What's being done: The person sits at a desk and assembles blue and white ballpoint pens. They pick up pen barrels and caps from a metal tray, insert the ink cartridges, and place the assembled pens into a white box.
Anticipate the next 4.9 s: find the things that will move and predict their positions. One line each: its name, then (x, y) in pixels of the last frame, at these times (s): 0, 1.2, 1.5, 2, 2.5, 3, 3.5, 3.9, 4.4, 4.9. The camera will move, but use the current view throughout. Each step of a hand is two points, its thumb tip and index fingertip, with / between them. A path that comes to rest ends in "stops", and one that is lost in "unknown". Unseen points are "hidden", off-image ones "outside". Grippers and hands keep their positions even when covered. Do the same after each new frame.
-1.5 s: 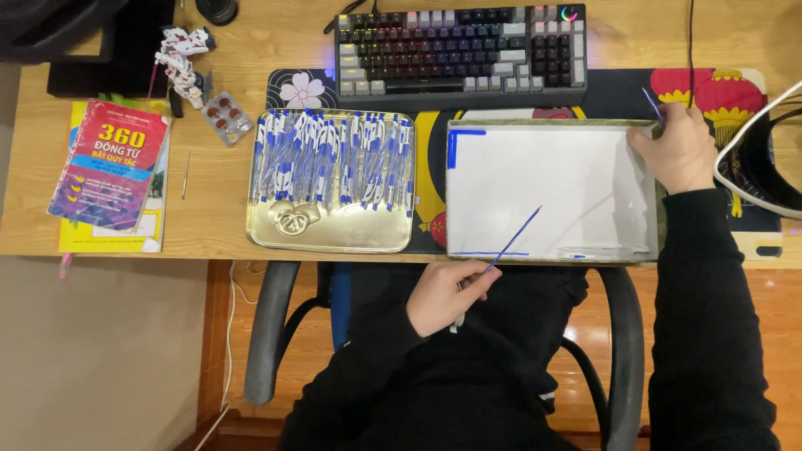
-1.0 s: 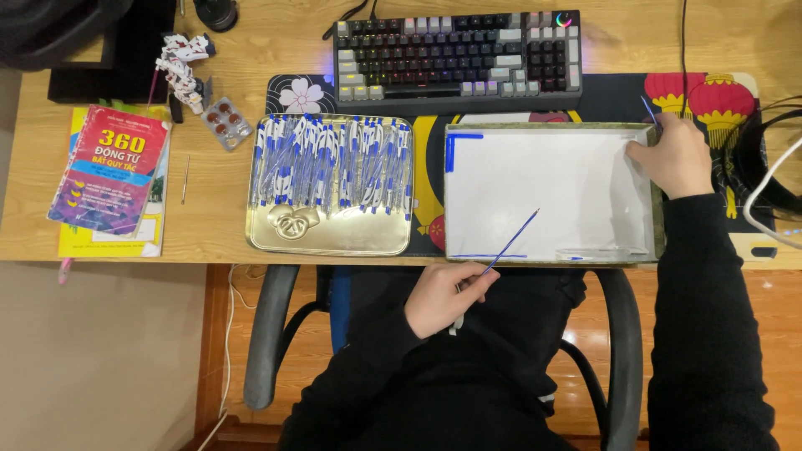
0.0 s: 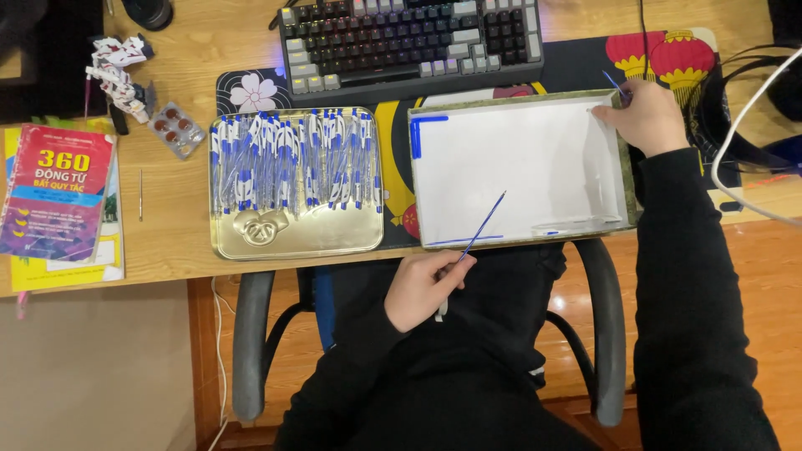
blue ink refill: (615, 85) (599, 128) (492, 217) (508, 180) (469, 205) (474, 206) (577, 159) (565, 164) (559, 174) (573, 202)
blue ink refill: (484, 224) (475, 213) (471, 206) (478, 190) (459, 220) (469, 249) stops
clear pen barrel with white clip: hidden hidden hidden hidden hidden hidden hidden hidden (301, 190) (388, 215)
left hand: (470, 264)/(470, 273) (470, 256)/(470, 269) (484, 254)/(476, 244) (469, 242)/(464, 239) (465, 242)/(459, 244) (465, 244)/(461, 247) (473, 250)/(457, 251) (400, 216)/(400, 205) (312, 190)/(302, 189) (378, 225)/(373, 220)
right hand: (593, 109)/(620, 91) (567, 131)/(558, 136) (473, 220)/(463, 217) (495, 200)/(487, 182) (468, 223)/(469, 215) (469, 214)/(462, 208) (571, 165)/(551, 171) (555, 170)/(535, 179) (551, 180)/(530, 180) (557, 201)/(523, 203)

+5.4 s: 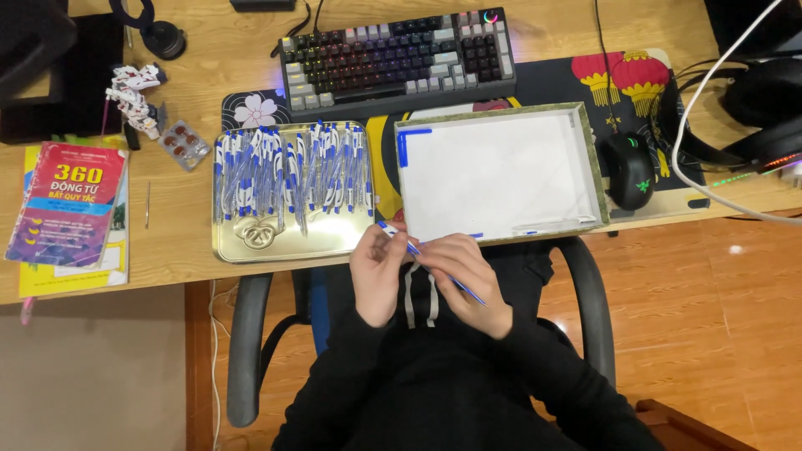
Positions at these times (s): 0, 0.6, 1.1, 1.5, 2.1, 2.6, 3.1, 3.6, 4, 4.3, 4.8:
blue ink refill: (461, 287) (472, 273) (495, 235) (488, 241) (512, 230) (537, 221) (498, 232) (538, 185) (571, 194) stops
clear pen barrel with white clip: (399, 238) (413, 233) (436, 246) (447, 252) (456, 251) (457, 252) (452, 251) stops
blue pen clicker: hidden hidden hidden hidden (468, 241) (488, 232) (470, 254) hidden hidden hidden hidden
left hand: (401, 232)/(404, 227) (422, 242)/(413, 220) (446, 257)/(440, 241) (455, 260)/(446, 245) (458, 264)/(455, 245) (455, 263)/(458, 246) (453, 262)/(453, 237) stops
right hand: (430, 268)/(414, 257) (443, 252)/(428, 243) (495, 222)/(457, 234) (454, 247)/(450, 237) (476, 234)/(468, 228) (503, 219)/(490, 215) (468, 236)/(459, 237) (535, 191)/(528, 183) (568, 201)/(574, 204) (574, 210)/(579, 211) (569, 204)/(573, 207)

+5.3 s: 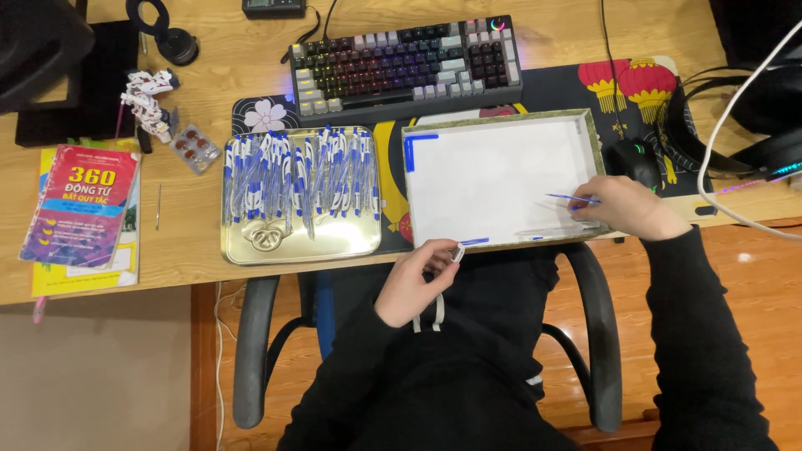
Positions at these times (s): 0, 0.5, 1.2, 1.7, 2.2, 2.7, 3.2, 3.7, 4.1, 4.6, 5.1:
blue ink refill: (573, 198) (570, 204) (566, 214) (531, 236) (516, 239) (510, 212) (558, 154) (564, 203) (551, 207) (456, 154) (539, 165)
clear pen barrel with white clip: (459, 253) (458, 254) (458, 254) (454, 263) (480, 237) (470, 189) (532, 129) (570, 191) (556, 200) (463, 141) (531, 146)
blue ink refill: hidden hidden hidden hidden (452, 237) (459, 235) (425, 223) (423, 206) (382, 197) (400, 198) (408, 201)
blue pen clicker: hidden (570, 221) (573, 220) (576, 219) (576, 219) (576, 219) (576, 219) (576, 219) (560, 208) (451, 169) (411, 157)
left hand: (456, 269)/(460, 248) (456, 268)/(460, 249) (455, 266)/(459, 247) (452, 265)/(461, 246) (426, 238)/(435, 230) (450, 254)/(456, 250) (424, 242)/(433, 239) (423, 238)/(432, 237) (389, 225)/(398, 222) (403, 230)/(411, 227) (408, 233)/(416, 227)
right hand: (575, 214)/(573, 208) (577, 220)/(575, 224) (565, 232)/(571, 227) (497, 236)/(498, 241) (484, 242)/(480, 227) (462, 209)/(465, 197) (529, 147)/(531, 141) (563, 214)/(574, 206) (560, 216)/(570, 214) (461, 159)/(471, 156) (533, 169)/(536, 132)

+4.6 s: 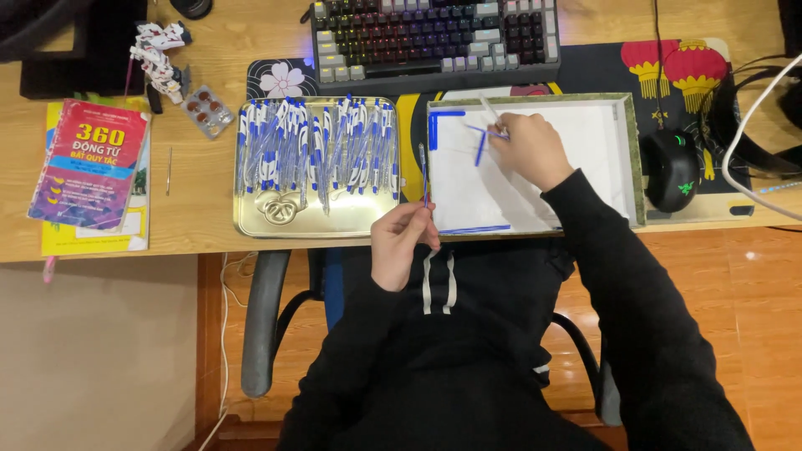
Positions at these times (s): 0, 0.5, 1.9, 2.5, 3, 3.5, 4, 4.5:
blue ink refill: (484, 132) (576, 149) (556, 172) (571, 187) (569, 156) (596, 91) (644, 72) (615, 108)
clear pen barrel with white clip: (493, 118) (568, 127) (555, 177) (572, 207) stops
blue ink refill: (425, 175) (432, 179) (432, 184) (434, 180) (471, 190) (470, 191) (468, 184) (467, 185)
blue pen clicker: (480, 148) (436, 132) stops
left hand: (425, 210)/(434, 207) (431, 214)/(439, 208) (432, 213)/(439, 210) (433, 214)/(441, 210) (455, 226)/(462, 225) (452, 224)/(459, 223) stops
right hand: (488, 137)/(498, 134) (570, 153)/(576, 112) (559, 179)/(560, 171) (570, 205)/(569, 204) (555, 158)/(536, 160) (563, 107)/(554, 102) (642, 81)/(659, 113) (612, 112)/(636, 138)

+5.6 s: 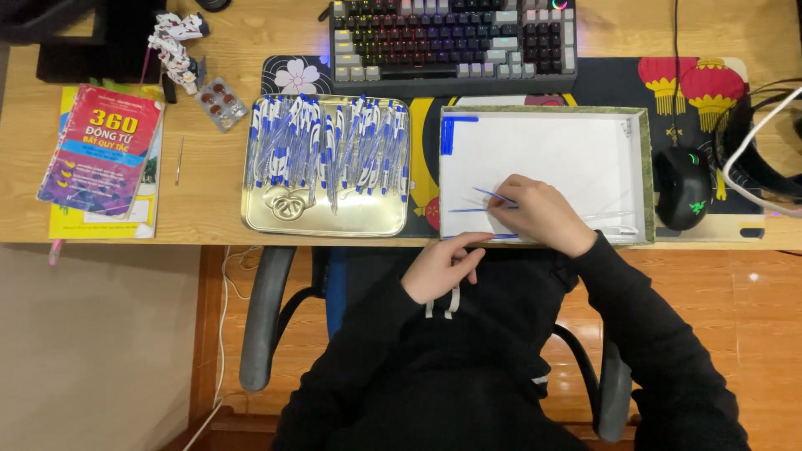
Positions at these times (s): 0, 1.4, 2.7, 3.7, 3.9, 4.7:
blue ink refill: (496, 195) (480, 222) (529, 206) (583, 221) (597, 230) (533, 252)
blue ink refill: (479, 209) (468, 239) (486, 245) stops
blue and white ballpoint pen: hidden hidden hidden (470, 206) (513, 230) (462, 228)
left hand: (480, 250)/(491, 237) (454, 258)/(458, 263) (416, 241)/(436, 226) (414, 227)/(415, 216) (465, 258)/(471, 240) (464, 239)/(459, 224)
right hand: (492, 211)/(494, 208) (474, 241)/(478, 237) (511, 213)/(506, 211) (518, 215)/(528, 175) (532, 218)/(533, 208) (516, 236)/(496, 224)

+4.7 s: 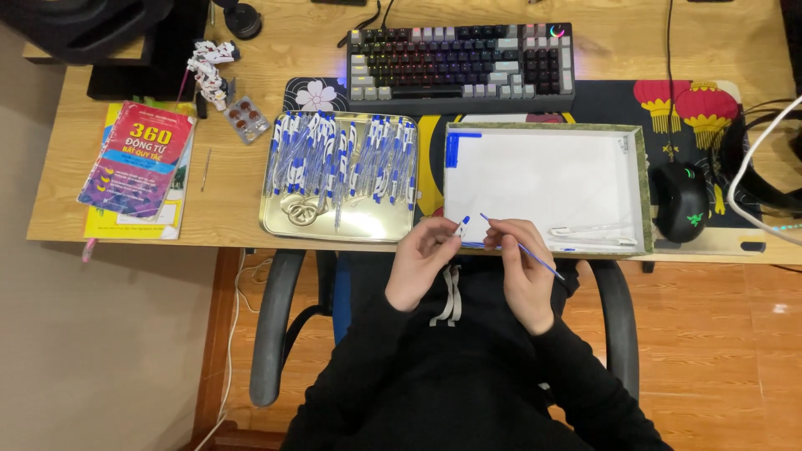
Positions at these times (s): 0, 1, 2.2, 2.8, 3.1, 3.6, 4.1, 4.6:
blue ink refill: (524, 248) (486, 273) (508, 249) (481, 179) (472, 164) (478, 145) hidden hidden
blue and white ballpoint pen: (460, 228) (437, 225) (473, 252) stops
blue pen clicker: hidden hidden (479, 244) (474, 159) (468, 149) (457, 153) stops
blue pen clicker: (466, 134) (466, 134) (466, 134) (466, 134) (466, 134) (466, 134) (478, 141) (459, 152)
left hand: (461, 237)/(457, 225) (448, 235)/(441, 217) (480, 267)/(474, 253) (478, 265)/(477, 252) stops
right hand: (508, 233)/(490, 222) (466, 253)/(454, 240) (473, 239)/(467, 238) (478, 180)/(471, 168) (473, 167)/(468, 157) (470, 148)/(465, 129) (487, 150)/(495, 148) (456, 170)/(463, 151)

